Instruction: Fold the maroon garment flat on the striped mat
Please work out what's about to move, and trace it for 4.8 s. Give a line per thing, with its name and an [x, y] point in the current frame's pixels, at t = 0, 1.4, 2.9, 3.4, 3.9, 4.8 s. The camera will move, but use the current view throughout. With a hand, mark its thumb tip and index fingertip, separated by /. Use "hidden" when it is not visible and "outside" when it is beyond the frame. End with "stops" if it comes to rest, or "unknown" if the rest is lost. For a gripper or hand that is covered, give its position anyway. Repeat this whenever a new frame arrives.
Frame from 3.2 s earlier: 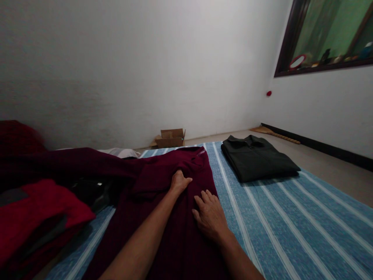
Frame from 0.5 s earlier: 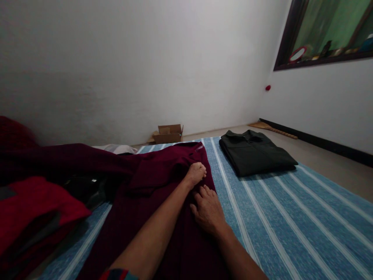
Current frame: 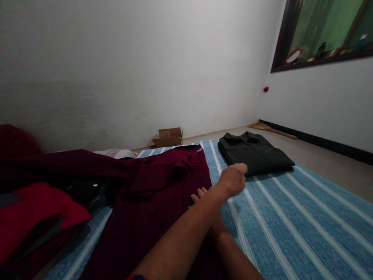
maroon garment: [156, 210] [156, 210] [157, 199] stops
left hand: [240, 179]/[245, 179] [239, 183]/[240, 186] [187, 159]/[186, 160] [184, 157]/[185, 156] [186, 158]/[187, 154] [197, 156]/[201, 155]
right hand: [192, 207]/[190, 196] [192, 205]/[187, 195] [195, 173]/[198, 164] [190, 175]/[192, 166] stops

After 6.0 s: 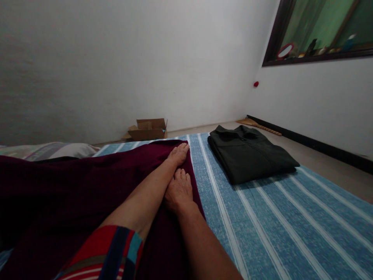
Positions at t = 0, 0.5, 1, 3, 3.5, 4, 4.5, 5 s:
maroon garment: [115, 218] [116, 219] [116, 221] [123, 226] [123, 225] [130, 236] stops
left hand: [186, 151]/[191, 148] [185, 151]/[190, 148] [185, 150]/[189, 149] [185, 163]/[189, 163] [182, 161]/[186, 159] [155, 236]/[170, 219] outside/[178, 279] outside
right hand: [166, 184]/[172, 171] [167, 185]/[171, 172] [169, 185]/[172, 174] [168, 187]/[170, 180] [168, 188]/[170, 176] [167, 188]/[169, 178] [174, 188]/[172, 181] [163, 211]/[168, 194]

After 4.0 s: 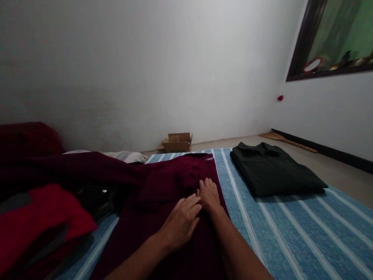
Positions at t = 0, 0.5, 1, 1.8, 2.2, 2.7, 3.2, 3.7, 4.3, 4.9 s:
left hand: [197, 220]/[206, 211] [209, 279]/[215, 249] outside/[211, 253] outside outside outside outside outside outside outside
right hand: [201, 189]/[202, 182] [206, 189]/[204, 184] [199, 205]/[202, 194] outside/[212, 256] outside outside outside outside unknown

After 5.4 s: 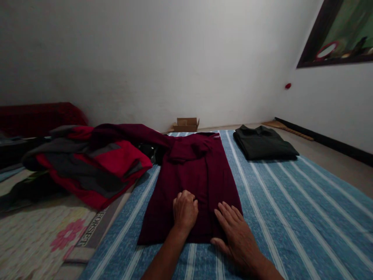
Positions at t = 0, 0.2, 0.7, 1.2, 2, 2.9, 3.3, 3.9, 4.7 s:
left hand: [195, 201]/[196, 201] [192, 201]/[194, 201] [187, 199]/[192, 199] [187, 195]/[192, 198] [189, 194]/[192, 197] [189, 197]/[193, 200] [189, 198]/[193, 200] [182, 202]/[185, 204] [208, 240]/[209, 234]
right hand: [215, 238]/[214, 212] [211, 239]/[212, 213] [214, 219]/[209, 210] [213, 216]/[205, 209] [209, 213]/[202, 205] [214, 238]/[213, 212] [215, 237]/[214, 213] [215, 239]/[214, 214] [218, 234]/[213, 213]

